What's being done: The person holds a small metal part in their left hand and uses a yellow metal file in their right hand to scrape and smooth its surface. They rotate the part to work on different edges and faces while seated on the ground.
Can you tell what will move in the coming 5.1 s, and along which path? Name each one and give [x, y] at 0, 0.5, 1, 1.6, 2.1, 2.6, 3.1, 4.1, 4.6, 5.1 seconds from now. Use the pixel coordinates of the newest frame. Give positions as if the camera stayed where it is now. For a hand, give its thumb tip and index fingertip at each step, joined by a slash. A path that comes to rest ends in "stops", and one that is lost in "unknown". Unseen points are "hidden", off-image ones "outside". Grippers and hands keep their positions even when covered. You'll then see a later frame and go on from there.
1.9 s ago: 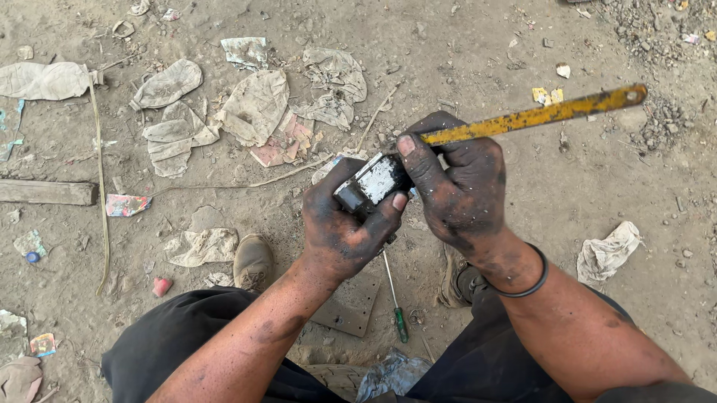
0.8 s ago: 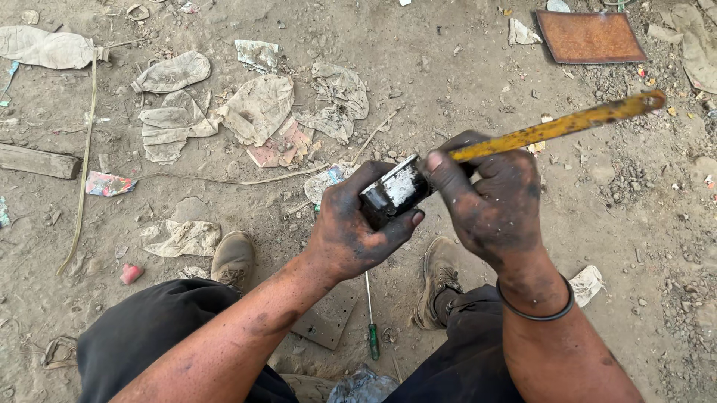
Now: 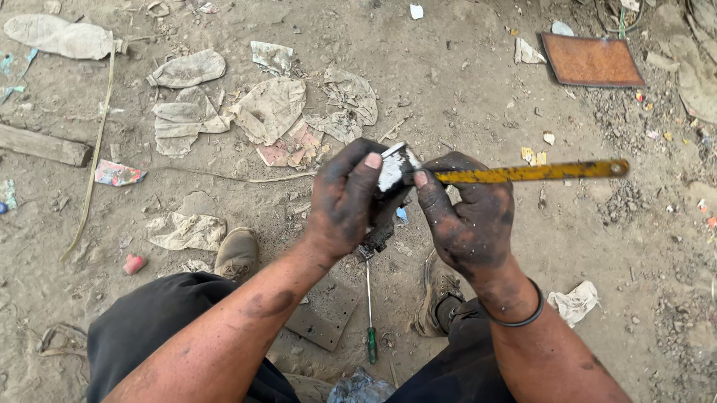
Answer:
greasy metal part: [391, 185] [399, 173] [401, 170] [397, 173] [400, 168] [399, 169] [397, 171] [402, 176] [399, 173] [396, 169]
yellow metal file (saw blade): [521, 174] [527, 190] [536, 157] [540, 168] [480, 241] [530, 182] [528, 197] [546, 143] [533, 189] [517, 228]
right hand: [423, 176]/[423, 176] [422, 177]/[420, 179] [418, 172]/[419, 177] [434, 154]/[429, 162] [398, 194]/[401, 197] [425, 168]/[418, 172] [426, 170]/[429, 175] [448, 140]/[446, 152] [419, 176]/[423, 177] [417, 179]/[419, 188]

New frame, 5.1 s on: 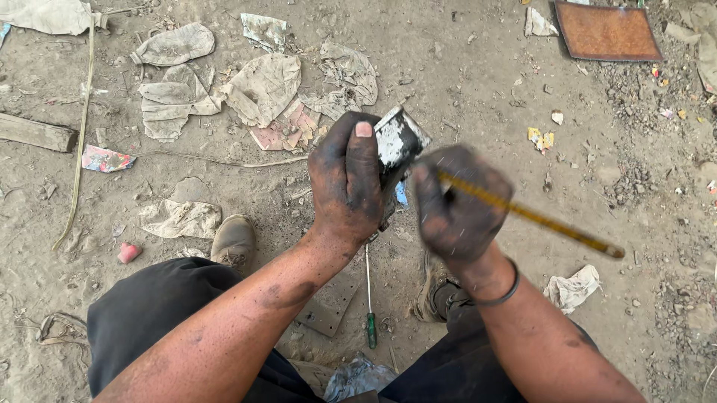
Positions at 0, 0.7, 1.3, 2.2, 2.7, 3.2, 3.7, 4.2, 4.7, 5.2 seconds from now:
greasy metal part: [398, 149] [393, 146] [385, 144] [406, 143] [408, 147] [410, 145] [413, 149] [412, 145] [403, 141] [405, 141]
yellow metal file (saw blade): [524, 212] [503, 232] [443, 228] [510, 205] [541, 173] [545, 171] [555, 131] [544, 140] [520, 173] [522, 156]
left hand: [362, 124]/[383, 136] [356, 113]/[374, 136] [338, 112]/[361, 123] [371, 119]/[379, 149] [380, 123]/[384, 153] [388, 119]/[390, 147] [393, 126]/[392, 151] [387, 120]/[395, 147] [373, 109]/[381, 139] [373, 108]/[381, 140]
right hand: [420, 160]/[421, 169] [417, 169]/[414, 177] [400, 180]/[396, 183] [405, 170]/[404, 169] [431, 152]/[426, 158] [431, 152]/[428, 155] [434, 147]/[431, 157] [432, 149]/[427, 152] [426, 159]/[420, 158] [433, 158]/[428, 157]

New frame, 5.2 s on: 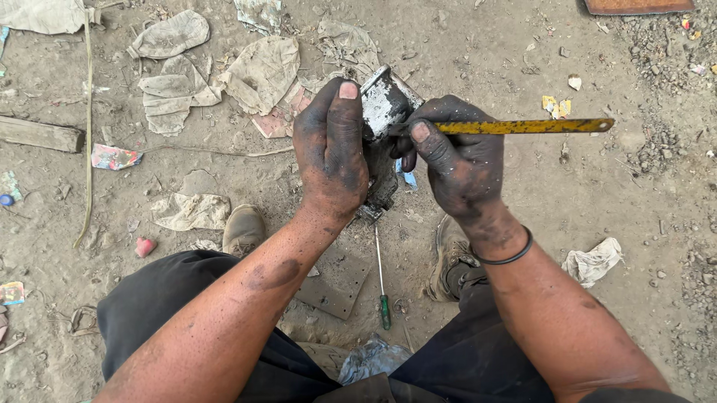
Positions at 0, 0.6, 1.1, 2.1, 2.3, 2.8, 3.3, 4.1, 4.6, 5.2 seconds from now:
greasy metal part: [384, 121] [388, 121] [387, 120] [384, 120] [381, 118] [396, 138] [410, 149] [395, 154] [361, 146] [355, 146]
yellow metal file (saw blade): [510, 127] [526, 139] [515, 154] [509, 169] [510, 152] [576, 144] [552, 141] [573, 111] hidden hidden
left hand: [345, 89]/[362, 122] [350, 93]/[369, 121] [348, 90]/[366, 121] [339, 81]/[352, 121] [338, 80]/[354, 114] [364, 98]/[370, 140] [397, 106]/[397, 127] [371, 102]/[376, 116] [315, 90]/[328, 108] [309, 86]/[320, 101]
right hand: [415, 137]/[410, 136] [404, 137]/[395, 145] [392, 146]/[389, 145] [407, 135]/[401, 135] [417, 129]/[410, 127] [460, 102]/[457, 103] [437, 116]/[432, 105] [454, 172]/[452, 173] [406, 312]/[422, 313] [361, 386]/[375, 381]

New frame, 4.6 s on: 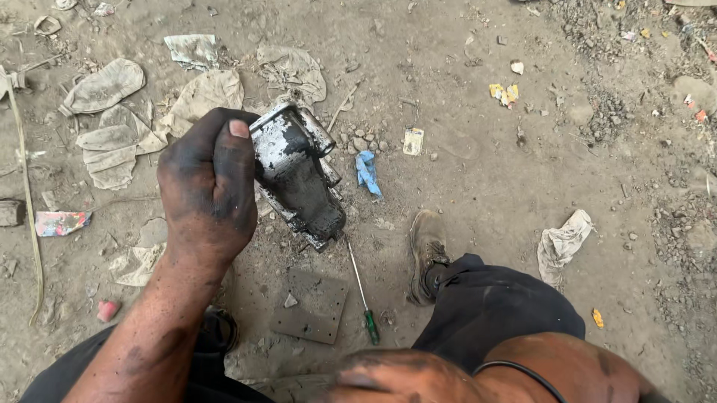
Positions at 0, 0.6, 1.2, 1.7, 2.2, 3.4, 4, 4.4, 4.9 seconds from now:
greasy metal part: [294, 168] [290, 169] [291, 169] [289, 168] [314, 178] [316, 214] [323, 214] [328, 212] [339, 210]
yellow metal file (saw blade): hidden hidden hidden hidden [509, 123] [442, 133] [434, 121] [445, 119] [479, 135]
left hand: [235, 124]/[256, 137] [231, 121]/[249, 132] [236, 122]/[257, 136] [232, 119]/[254, 144] [276, 134]/[294, 157] [294, 142]/[316, 176] [305, 141]/[325, 172] [310, 141]/[325, 174] [303, 148]/[324, 184]
right hand: [362, 316]/[377, 315] [328, 397]/[341, 389] outside/[322, 400] [324, 370]/[332, 362] [365, 148]/[368, 156] [342, 199]/[354, 206] [334, 190]/[362, 201] [338, 189]/[362, 200] [354, 194]/[365, 198]

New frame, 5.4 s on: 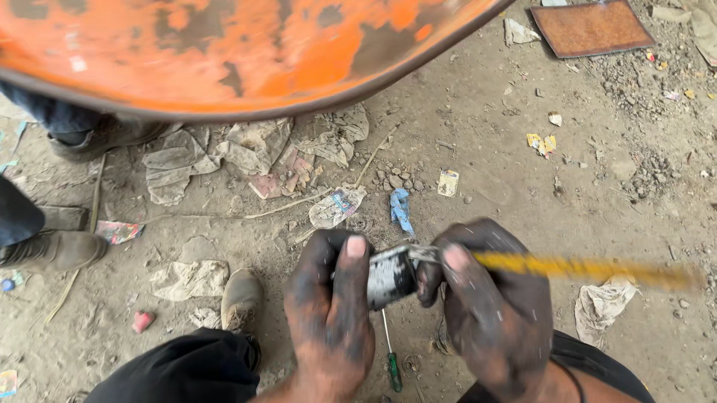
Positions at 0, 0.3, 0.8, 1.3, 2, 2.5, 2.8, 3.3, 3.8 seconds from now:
greasy metal part: [390, 276] [412, 297] [393, 274] [383, 242] [384, 237] [384, 236] [385, 243] [386, 243] [390, 247]
yellow metal file (saw blade): [571, 270] [586, 289] [590, 203] [521, 191] [516, 199] [519, 170] [528, 174] [527, 187] [520, 157]
left hand: [349, 244]/[367, 263] [442, 317]/[405, 254] [415, 313]/[405, 215] [412, 266]/[394, 187] [408, 261]/[385, 185] [410, 260]/[387, 180] [409, 268]/[389, 182] [411, 268]/[390, 179] [412, 273]/[393, 172]
right hand: [459, 255]/[440, 256] [494, 267]/[471, 260] [446, 240]/[444, 237] [419, 215]/[420, 209] [409, 228]/[409, 218] [411, 210]/[415, 193] [408, 221]/[413, 218] [408, 226]/[408, 215] [415, 219]/[415, 213]

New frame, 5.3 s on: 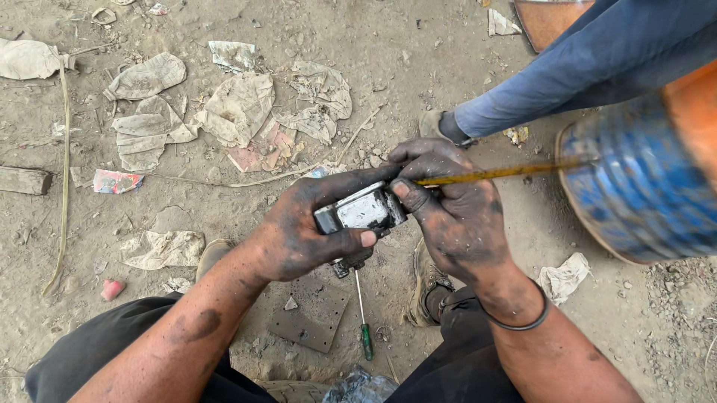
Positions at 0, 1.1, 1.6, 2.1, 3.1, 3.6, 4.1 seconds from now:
greasy metal part: [362, 216] [362, 218] [363, 216] [374, 222] [356, 188] [366, 196] [375, 196]
yellow metal file (saw blade): [501, 172] [522, 194] [528, 211] [541, 189] [512, 178] [519, 194] [525, 179]
left hand: [379, 238]/[394, 172] [377, 237]/[386, 198] [381, 235]/[398, 192] [393, 241]/[404, 194] [374, 210]/[383, 146] [386, 228]/[390, 150] [398, 226]/[396, 146]
right hand: [395, 187]/[403, 176] [387, 227]/[384, 217] [399, 208]/[399, 197] [406, 214]/[402, 202] [398, 192]/[396, 182] [409, 194]/[402, 191] [415, 176]/[407, 162]

